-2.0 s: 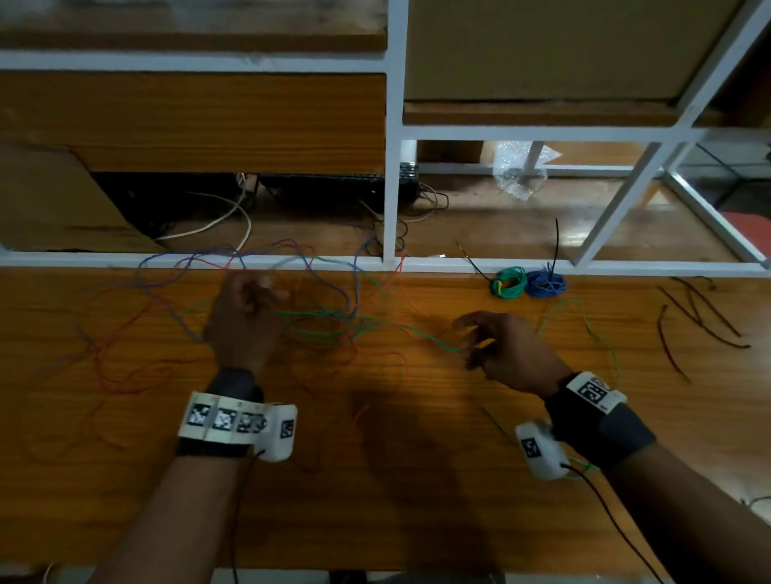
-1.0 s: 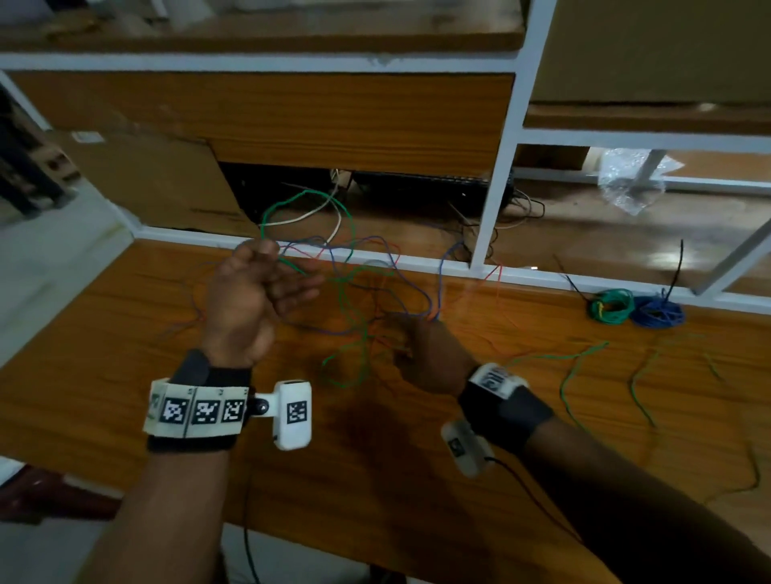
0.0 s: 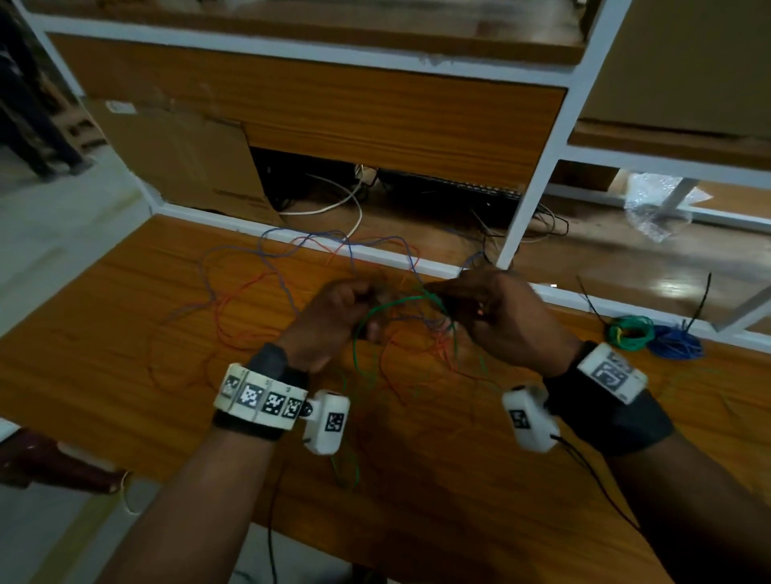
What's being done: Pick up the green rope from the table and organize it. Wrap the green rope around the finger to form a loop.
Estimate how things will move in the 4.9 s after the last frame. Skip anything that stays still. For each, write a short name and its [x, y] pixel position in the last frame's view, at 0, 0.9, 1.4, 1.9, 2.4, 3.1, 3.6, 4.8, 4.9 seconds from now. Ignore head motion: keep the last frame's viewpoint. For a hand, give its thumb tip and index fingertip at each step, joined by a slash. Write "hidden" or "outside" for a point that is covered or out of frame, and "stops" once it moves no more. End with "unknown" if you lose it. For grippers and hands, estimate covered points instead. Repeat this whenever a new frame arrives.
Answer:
long green rope: [404, 301] [359, 405] [380, 412] [400, 335] [410, 342] [517, 358] [654, 299] outside outside
left hand: [387, 309]/[397, 301] [300, 247]/[319, 265] [368, 372]/[380, 351] [296, 293]/[305, 293] [219, 319]/[209, 318] [488, 386]/[496, 346] [565, 294]/[552, 253] outside outside
right hand: [447, 303]/[425, 285] [399, 429]/[411, 424] [402, 394]/[387, 397] [471, 363]/[460, 369] [570, 374]/[563, 386] [530, 367]/[519, 374] [678, 309]/[660, 318] outside outside

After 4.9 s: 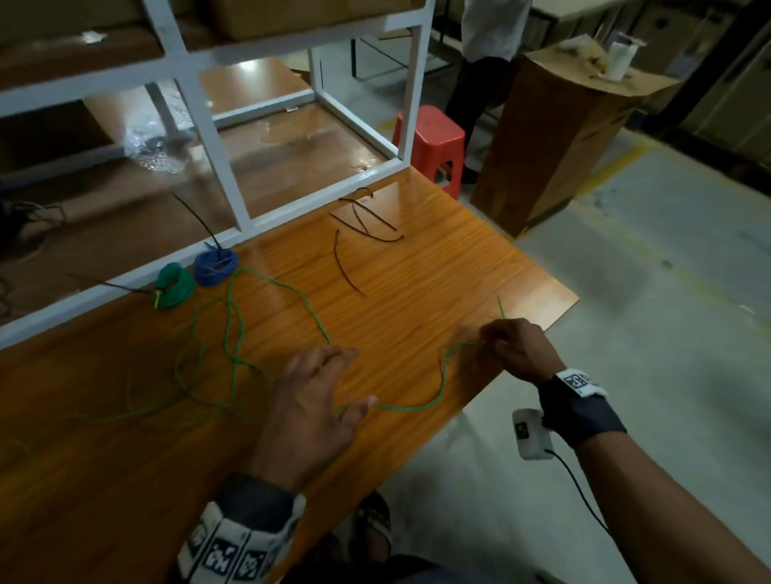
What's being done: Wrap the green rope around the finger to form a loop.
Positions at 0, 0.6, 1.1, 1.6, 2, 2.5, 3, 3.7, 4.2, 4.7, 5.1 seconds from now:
long green rope: [316, 323] [326, 333] [511, 346] [536, 328] [498, 336] [466, 398] [475, 409] [370, 414] [424, 397] [365, 387] [344, 437]
left hand: [372, 396]/[356, 353] [417, 354]/[413, 341] [495, 338]/[508, 351] [475, 330]/[491, 338] [472, 359]/[465, 378] [450, 394]/[455, 395] [442, 381]/[427, 363] [355, 436]/[342, 422] [360, 328]/[343, 313] [340, 434]/[337, 430] [325, 361]/[307, 356]
right hand: [497, 346]/[481, 340] [439, 349]/[428, 323] [545, 370]/[504, 358] [566, 352]/[522, 355] [520, 284]/[478, 278] [469, 409]/[464, 437] [481, 393]/[425, 442] [381, 401]/[361, 420] [451, 398]/[399, 441] [370, 295]/[345, 313] [353, 467]/[326, 494]

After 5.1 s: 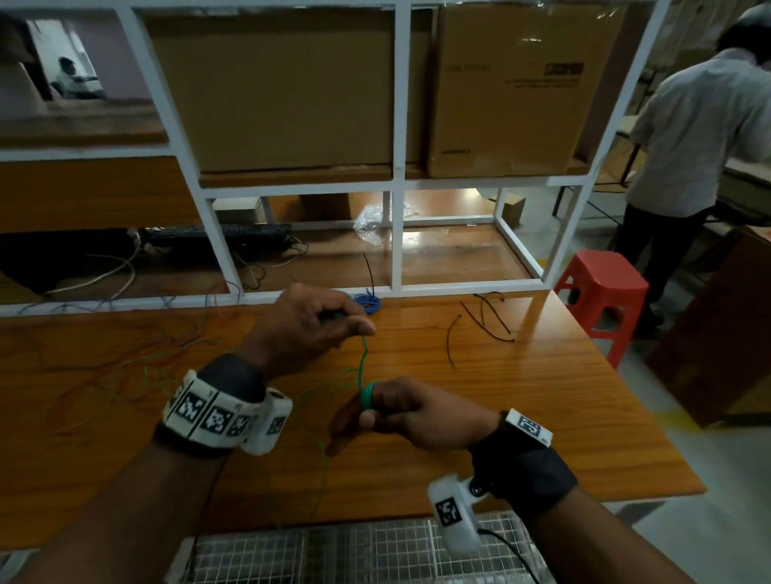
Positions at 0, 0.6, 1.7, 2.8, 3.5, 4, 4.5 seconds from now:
long green rope: [364, 385] [423, 341] [452, 307] [397, 301] [354, 380] [409, 282] [383, 343]
left hand: [370, 324]/[366, 325] [379, 387]/[374, 404] [380, 392]/[385, 404] [378, 345]/[387, 358] [340, 336]/[339, 330] [364, 357]/[375, 351] [331, 350]/[323, 338]
right hand: [362, 415]/[340, 425] [448, 276]/[428, 269] [491, 277]/[465, 256] [414, 270]/[375, 258] [348, 396]/[348, 425] [431, 258]/[402, 243] [372, 355]/[377, 375]

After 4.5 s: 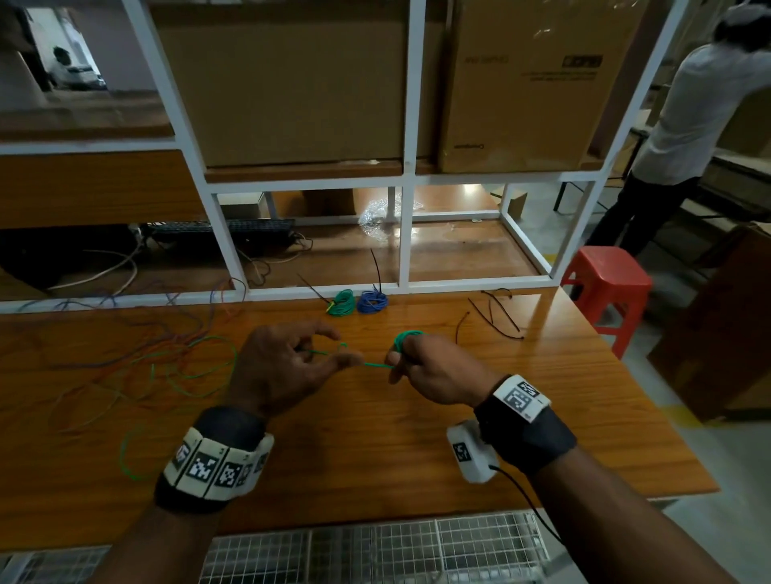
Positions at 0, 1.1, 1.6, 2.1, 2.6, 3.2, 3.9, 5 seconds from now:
long green rope: [401, 343] [377, 363] [386, 349] [398, 386] [405, 327] [418, 352] [410, 262] [407, 386]
left hand: [351, 352]/[341, 339] [360, 305]/[355, 330] [332, 281]/[331, 304] [339, 283]/[338, 294] [378, 311]/[373, 321] [335, 369]/[338, 367] [392, 372]/[397, 336] [317, 298]/[318, 304]
right hand: [389, 355]/[393, 375] [358, 376]/[377, 407] [383, 353]/[380, 389] [392, 381]/[381, 397] [402, 309]/[364, 295] [398, 362]/[421, 387] [389, 262]/[370, 266] [396, 390]/[408, 428]

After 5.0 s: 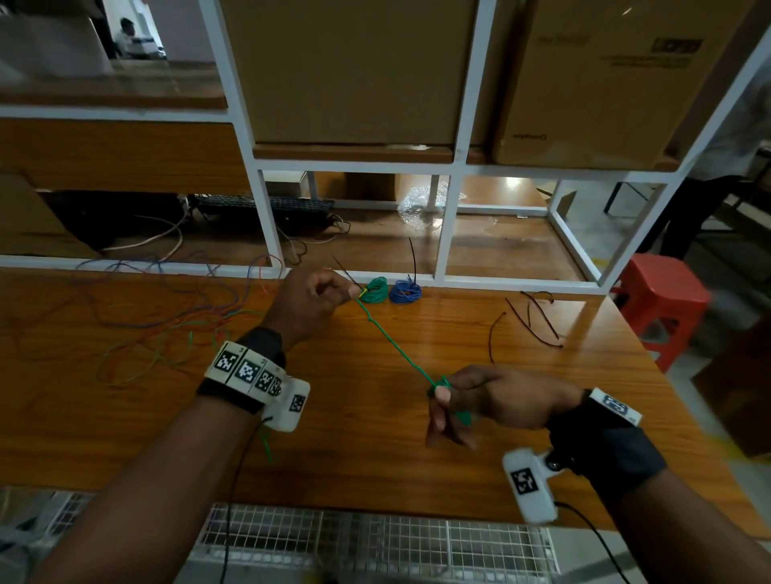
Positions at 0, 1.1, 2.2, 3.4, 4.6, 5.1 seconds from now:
long green rope: [441, 387] [394, 390] [386, 393] [427, 348] [394, 370] [434, 277]
left hand: [356, 286]/[356, 291] [368, 354]/[369, 350] [337, 325]/[340, 324] [371, 337]/[372, 344] [376, 320]/[378, 313] [397, 346]/[397, 338]
right hand: [431, 390]/[439, 432] [383, 413]/[403, 432] [372, 419]/[395, 436] [414, 365]/[420, 376] [379, 363]/[366, 386] [460, 247]/[428, 233]

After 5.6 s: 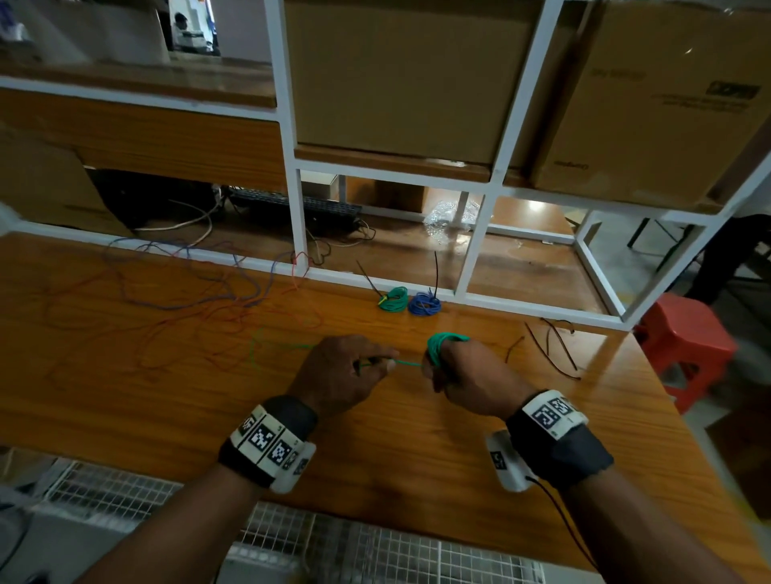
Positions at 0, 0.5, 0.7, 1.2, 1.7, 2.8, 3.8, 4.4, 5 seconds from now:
long green rope: [440, 346] [480, 344] [465, 389] [385, 413] [516, 303] [496, 277] [398, 382] [482, 304] [384, 432]
left hand: [392, 361]/[397, 350] [287, 310]/[295, 316] [289, 286]/[299, 302] [353, 263]/[356, 274] [379, 368]/[379, 383] [399, 331]/[404, 345] [390, 282]/[383, 287] [389, 374]/[386, 387] [356, 313]/[353, 314]
right hand: [433, 374]/[435, 375] [473, 363]/[477, 370] [466, 405]/[467, 412] [383, 404]/[367, 434] [532, 279]/[514, 268] [523, 257]/[506, 240] [390, 373]/[366, 378] [461, 302]/[449, 303] [376, 445]/[362, 461]

